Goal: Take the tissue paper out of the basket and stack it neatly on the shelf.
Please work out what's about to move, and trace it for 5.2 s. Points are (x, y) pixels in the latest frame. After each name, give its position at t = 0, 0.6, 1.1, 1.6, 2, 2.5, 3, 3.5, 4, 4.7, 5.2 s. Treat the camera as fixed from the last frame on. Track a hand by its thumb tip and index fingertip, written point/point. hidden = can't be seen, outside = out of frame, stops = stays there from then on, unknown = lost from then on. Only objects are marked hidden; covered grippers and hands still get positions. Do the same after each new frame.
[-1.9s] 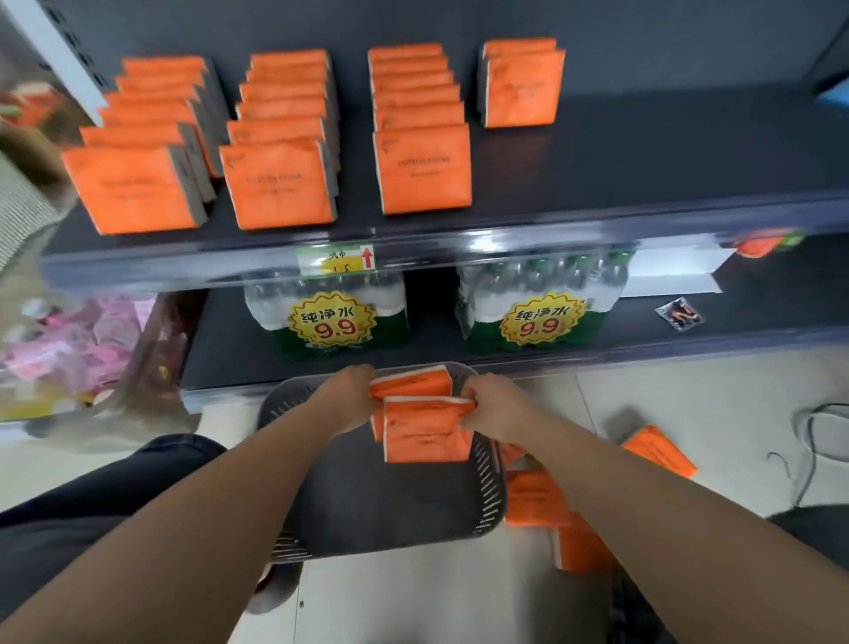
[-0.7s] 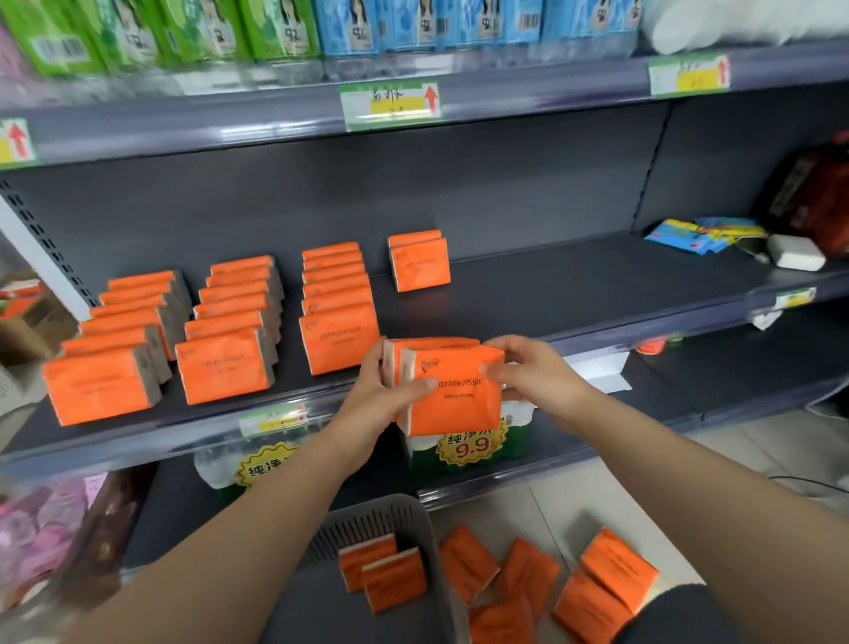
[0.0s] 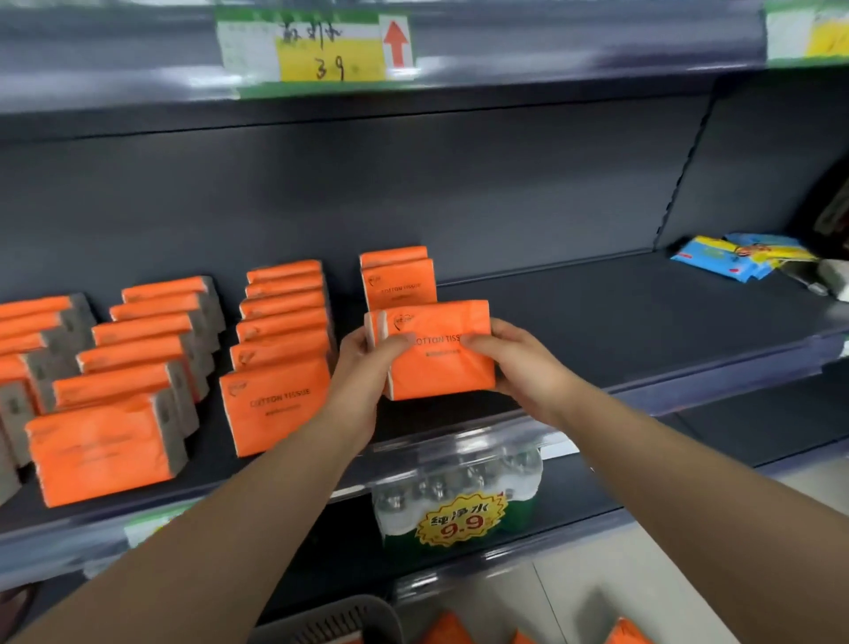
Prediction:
orange tissue pack: (419, 345) (408, 282) stops
orange tissue pack: (439, 349) (422, 316) (416, 322) stops
left hand: (414, 336)/(397, 326) (405, 302)/(393, 289) (399, 310)/(390, 290) (391, 320)/(384, 300) (393, 306)/(380, 278) (375, 326)/(361, 265) (319, 452)/(297, 361) (268, 618)/(245, 512) outside/(245, 633) outside outside
right hand: (461, 336)/(452, 326) (439, 312)/(437, 295) (432, 316)/(434, 293) (442, 324)/(443, 296) (440, 310)/(456, 266) (422, 327)/(428, 263) (361, 437)/(367, 343) (293, 640)/(297, 513) outside/(299, 629) outside outside

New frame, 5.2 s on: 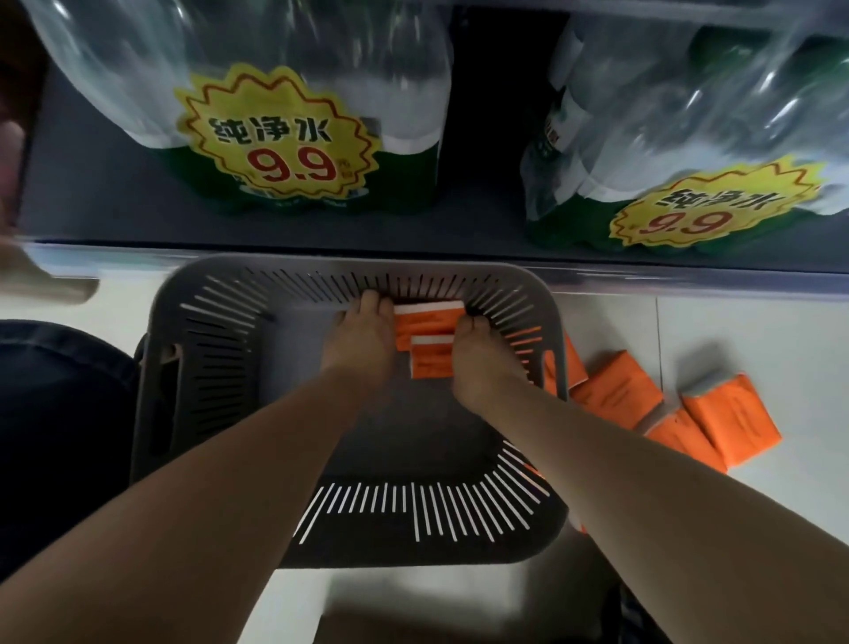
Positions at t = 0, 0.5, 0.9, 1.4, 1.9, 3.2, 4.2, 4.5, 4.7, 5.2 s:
orange tissue pack: (427, 321) (424, 332) (409, 336) (379, 328) (428, 273) hidden outside outside outside outside
orange tissue pack: (434, 357) (438, 368) (437, 371) (452, 368) (601, 351) hidden outside outside outside outside
left hand: (384, 337)/(387, 305) (382, 343)/(382, 312) (383, 349)/(374, 327) (360, 308)/(352, 304) (477, 151)/(473, 182) unknown
right hand: (464, 368)/(463, 319) (468, 363)/(464, 320) (472, 361)/(457, 327) (507, 349)/(487, 331) (768, 304)/(687, 250) unknown

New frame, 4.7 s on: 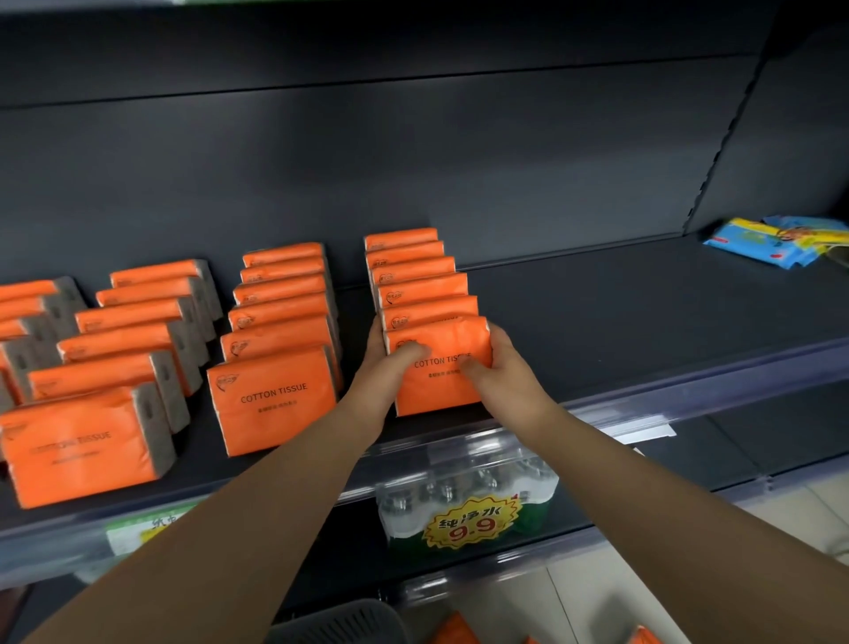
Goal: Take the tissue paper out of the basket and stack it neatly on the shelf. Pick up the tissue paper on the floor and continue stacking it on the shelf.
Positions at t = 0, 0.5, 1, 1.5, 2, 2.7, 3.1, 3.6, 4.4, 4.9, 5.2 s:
left hand: (430, 346)/(409, 305) (437, 350)/(411, 314) (431, 350)/(407, 315) (431, 345)/(390, 281) (468, 403)/(423, 296) outside/(538, 483) outside/(575, 602) outside outside outside outside
right hand: (460, 350)/(462, 317) (468, 334)/(468, 319) (468, 339)/(469, 327) (481, 324)/(500, 279) (540, 386)/(557, 303) (676, 642)/(680, 490) outside outside outside outside outside

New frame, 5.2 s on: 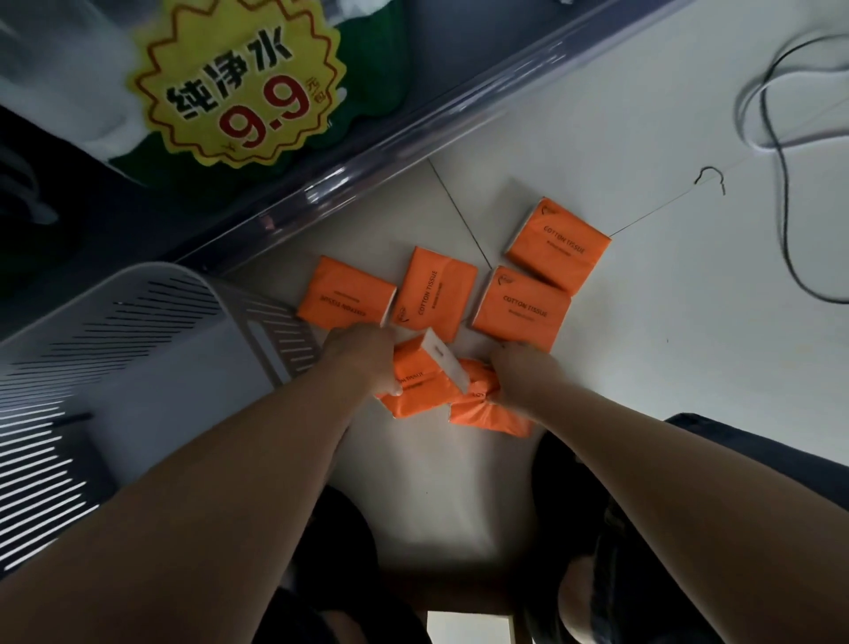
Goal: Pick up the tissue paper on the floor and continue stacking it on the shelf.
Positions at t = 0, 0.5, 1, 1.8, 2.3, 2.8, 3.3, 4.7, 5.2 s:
orange tissue pack: (424, 373) (409, 350) (340, 267) hidden hidden hidden hidden hidden hidden
orange tissue pack: (488, 401) (530, 351) (474, 342) hidden hidden hidden hidden hidden hidden
left hand: (405, 391)/(400, 345) (390, 362)/(363, 326) (337, 266)/(294, 235) unknown
right hand: (487, 382)/(488, 360) (527, 354)/(538, 321) (465, 353)/(479, 275) unknown

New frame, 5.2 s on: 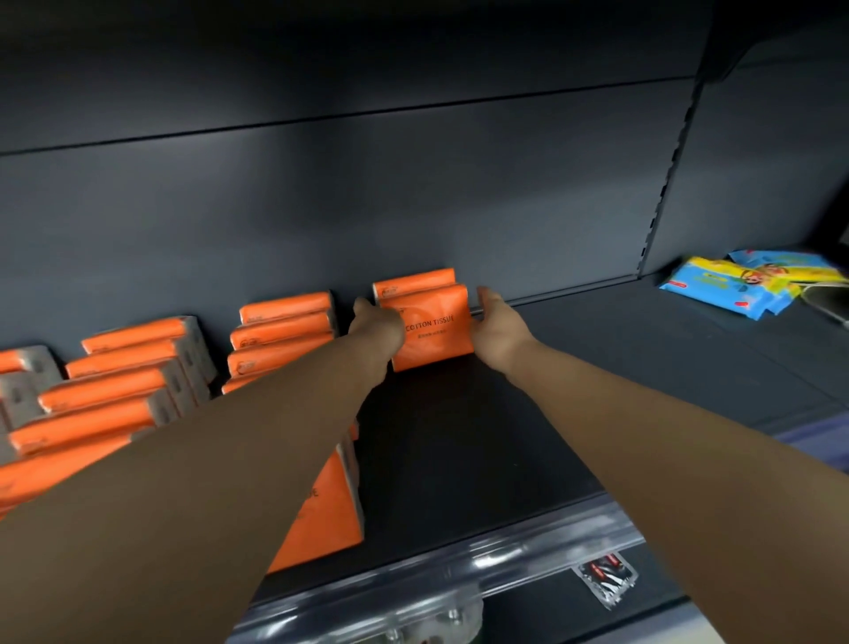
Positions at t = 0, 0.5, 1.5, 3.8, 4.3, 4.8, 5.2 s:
left hand: (386, 308)/(367, 300) (416, 319)/(392, 256) outside/(391, 622) unknown
right hand: (479, 324)/(484, 284) (493, 328)/(480, 258) outside/(547, 588) outside outside outside outside

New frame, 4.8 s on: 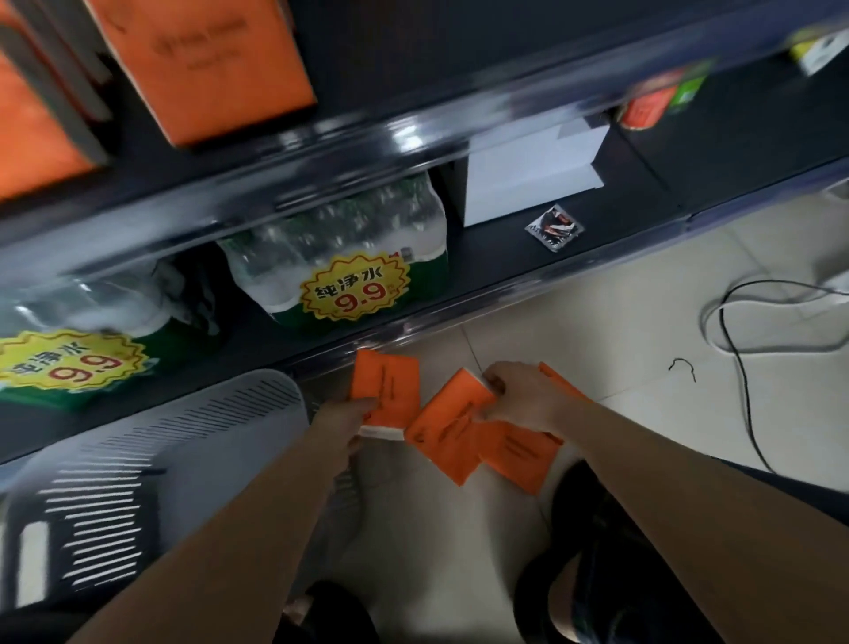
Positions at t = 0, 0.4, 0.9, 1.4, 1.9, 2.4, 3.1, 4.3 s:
orange tissue pack: (385, 393) (373, 393) (340, 351) (366, 61) outside outside outside outside
orange tissue pack: (452, 425) (437, 404) (425, 375) (435, 196) outside outside outside outside
left hand: (380, 401)/(372, 397) (373, 386)/(371, 367) (338, 323)/(353, 329) (389, 191)/(358, 111) outside outside outside outside
right hand: (470, 416)/(477, 392) (459, 398)/(462, 371) (443, 358)/(461, 336) (473, 195)/(501, 159) outside outside outside outside

